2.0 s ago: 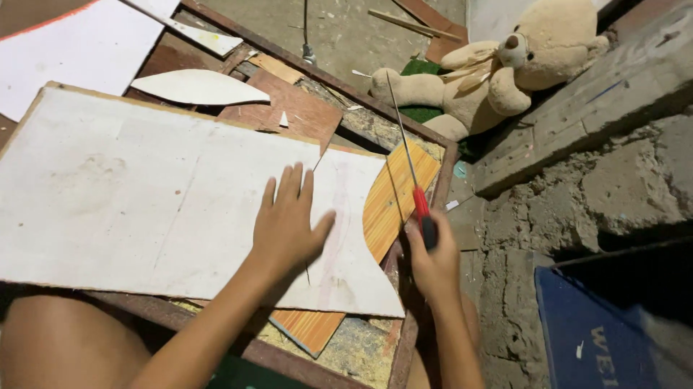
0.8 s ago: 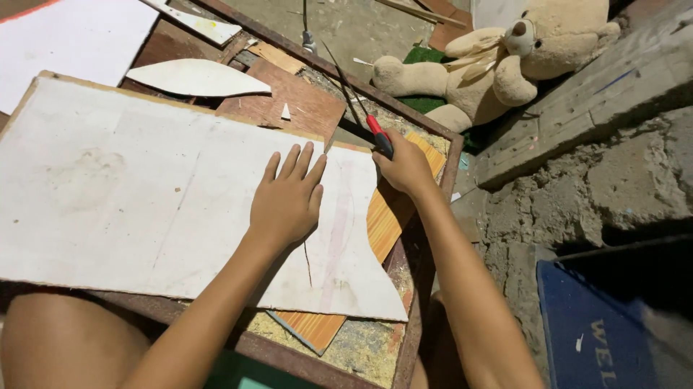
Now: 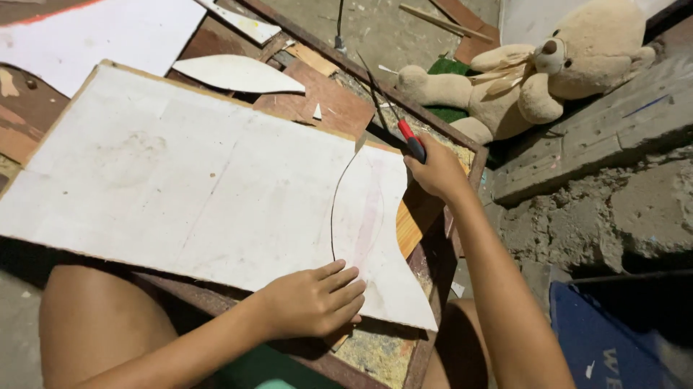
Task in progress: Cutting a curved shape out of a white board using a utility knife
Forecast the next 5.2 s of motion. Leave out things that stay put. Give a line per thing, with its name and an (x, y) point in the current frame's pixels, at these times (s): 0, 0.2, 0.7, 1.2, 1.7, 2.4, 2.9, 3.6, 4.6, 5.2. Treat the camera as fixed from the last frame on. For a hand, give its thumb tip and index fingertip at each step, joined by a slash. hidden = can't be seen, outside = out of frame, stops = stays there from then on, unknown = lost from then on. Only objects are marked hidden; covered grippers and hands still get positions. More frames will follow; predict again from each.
narrow hand saw with red and black handle: (402, 124) (407, 142) (415, 179) (416, 173) (431, 189) (417, 265) (416, 267) (398, 228) (410, 257) (385, 206)
large white board with curved end: (217, 194) (220, 202) (227, 216) (256, 210) (250, 217) (240, 206) (240, 205) (242, 202) (245, 212) (231, 207)
left hand: (363, 318)/(357, 298) (356, 328)/(351, 306) (368, 219)/(358, 188) (373, 208)/(370, 174) (372, 206)/(369, 172) stops
right hand: (407, 162)/(413, 152) (411, 179)/(417, 167) (422, 215)/(427, 197) (422, 208)/(428, 193) (424, 221)/(438, 209) (428, 309)/(430, 275) (424, 310)/(426, 278) (409, 269)/(406, 236) (418, 293)/(419, 258) (388, 235)/(387, 205)

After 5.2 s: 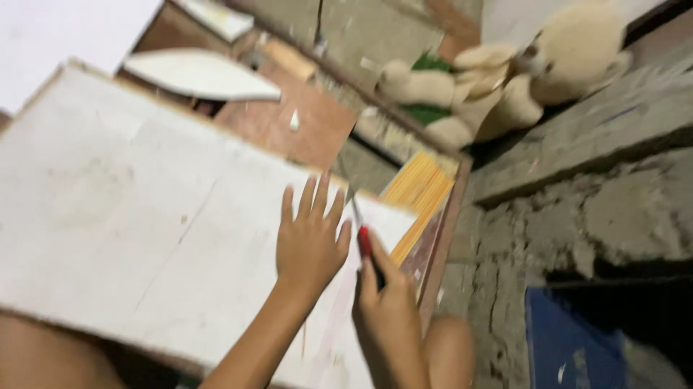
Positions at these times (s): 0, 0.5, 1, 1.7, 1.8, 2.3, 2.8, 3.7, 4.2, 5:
narrow hand saw with red and black handle: (363, 231) (368, 227) (378, 236) (410, 271) (413, 292) (420, 322) (409, 320) (383, 271) (363, 233) (397, 258)
large white board with curved end: (189, 232) (198, 204) (204, 231) (204, 235) (205, 237) (210, 233) (207, 239) (207, 242) (209, 233) (193, 216)
left hand: (348, 225)/(342, 189) (351, 223)/(344, 189) (353, 222)/(346, 188) (352, 220)/(347, 186) (353, 220)/(348, 186) (354, 218)/(347, 184) (351, 221)/(343, 185) (351, 221)/(345, 185) (352, 218)/(345, 186) (332, 186)/(325, 153)
right hand: (366, 264)/(366, 230) (372, 257)/(370, 226) (382, 268)/(381, 234) (419, 318)/(427, 281) (424, 335)/(430, 300) outside/(429, 339) (398, 314)/(393, 276) (394, 315)/(395, 276) (365, 262)/(366, 229) (414, 300)/(408, 255)

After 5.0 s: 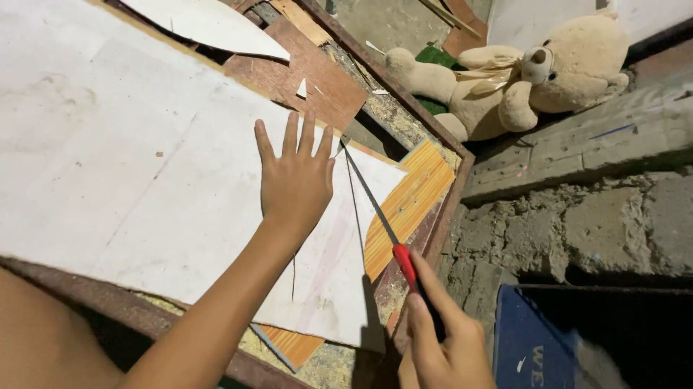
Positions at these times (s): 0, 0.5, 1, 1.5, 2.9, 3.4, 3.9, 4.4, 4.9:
narrow hand saw with red and black handle: (397, 245) (393, 244) (403, 242) (404, 238) (403, 269) (400, 267) (402, 266) (384, 230) (359, 179)
large white board with curved end: (175, 173) (185, 181) (190, 179) (189, 180) (176, 188) (175, 185) (180, 182) (179, 185) (172, 189)
left hand: (333, 161)/(330, 124) (334, 180)/(334, 142) (338, 183)/(342, 151) (374, 247)/(364, 190) (336, 190)/(323, 145) (335, 186)/(332, 142) (326, 189)/(323, 188) (341, 193)/(328, 142) (348, 195)/(332, 178)
right hand: (412, 292)/(408, 243) (415, 294)/(410, 256) (423, 293)/(418, 250) (427, 283)/(422, 241) (422, 315)/(418, 274) (419, 316)/(414, 275) (420, 313)/(414, 272) (391, 270)/(383, 234) (368, 198)/(367, 172)

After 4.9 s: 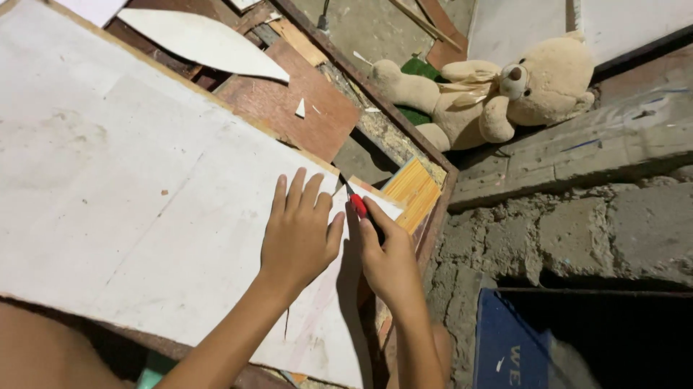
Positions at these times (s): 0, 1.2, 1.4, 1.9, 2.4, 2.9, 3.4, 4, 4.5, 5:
narrow hand saw with red and black handle: (356, 201) (394, 215) (432, 241) (401, 231) (384, 149) (402, 145) (434, 166) (408, 297) (394, 320) (401, 289)
left hand: (344, 214)/(329, 198) (340, 216)/(335, 176) (346, 217)/(344, 177) (326, 185)/(326, 165) (335, 180)/(334, 181) (344, 195)/(330, 197) (333, 216)/(316, 219) (337, 210)/(319, 209) stops
right hand: (365, 219)/(363, 193) (403, 253)/(405, 216) (447, 287)/(447, 249) (389, 281)/(415, 247) (382, 186)/(394, 171) (400, 180)/(408, 167) (421, 215)/(430, 194) (419, 351)/(429, 317) (408, 387)/(409, 340) (411, 345)/(415, 300)

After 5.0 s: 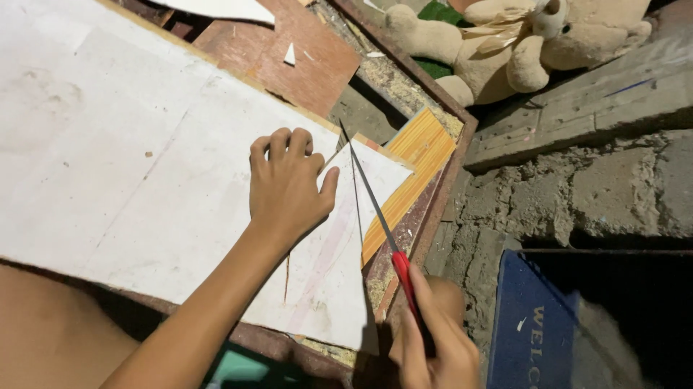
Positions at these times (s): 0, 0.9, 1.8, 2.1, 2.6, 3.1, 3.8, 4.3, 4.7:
narrow hand saw with red and black handle: (397, 254) (361, 172) (404, 185) (422, 208) (404, 294) (389, 270) (394, 269) (381, 225) (381, 212)
large white board with curved end: (170, 176) (161, 174) (171, 175) (177, 184) (173, 182) (184, 180) (187, 190) (207, 198) (205, 194)
left hand: (334, 174)/(316, 175) (333, 174)/(316, 177) (337, 182)/(321, 180) (336, 185)/(318, 189) (331, 181)/(312, 195) (335, 183)/(316, 190) (333, 187)/(313, 190) (338, 186)/(315, 196) (343, 186)/(315, 198)
right hand: (407, 312)/(412, 265) (368, 215)/(373, 175) (407, 225)/(414, 191) (431, 268)/(439, 226) (415, 363)/(417, 318) (394, 324)/(396, 282) (395, 322)/(396, 273) (380, 265)/(384, 223) (379, 248)/(382, 210)

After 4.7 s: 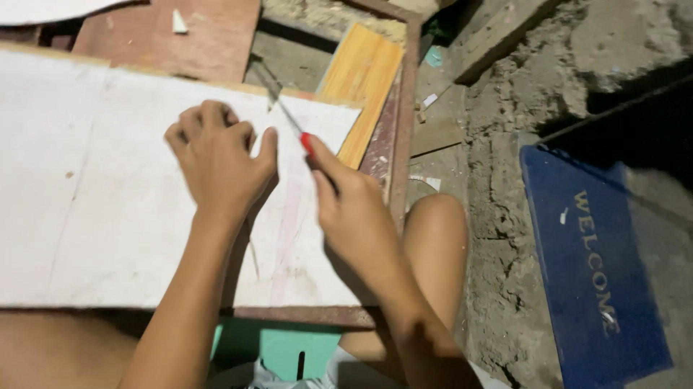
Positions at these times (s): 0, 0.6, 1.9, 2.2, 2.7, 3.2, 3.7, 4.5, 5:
narrow hand saw with red and black handle: (304, 137) (332, 187) (287, 112) (290, 107) (344, 152) (343, 200) (363, 228) (311, 166) (324, 151)
large white board with curved end: (125, 189) (110, 189) (104, 196) (113, 190) (110, 192) (118, 197) (124, 195) (121, 199) (114, 199)
left hand: (271, 131)/(253, 156) (268, 134)/(250, 156) (283, 133)/(259, 143) (275, 118)/(271, 151) (269, 124)/(267, 153) (268, 132)/(264, 161) (268, 130)/(266, 158) (267, 133)/(264, 164) (269, 131)/(268, 157)
right hand: (318, 177)/(306, 136) (355, 232)/(344, 194) (297, 139)/(294, 103) (305, 141)/(300, 103) (370, 210)/(367, 162) (368, 256)/(361, 220) (390, 290)/(381, 250) (330, 210)/(315, 169) (349, 202)/(342, 155)

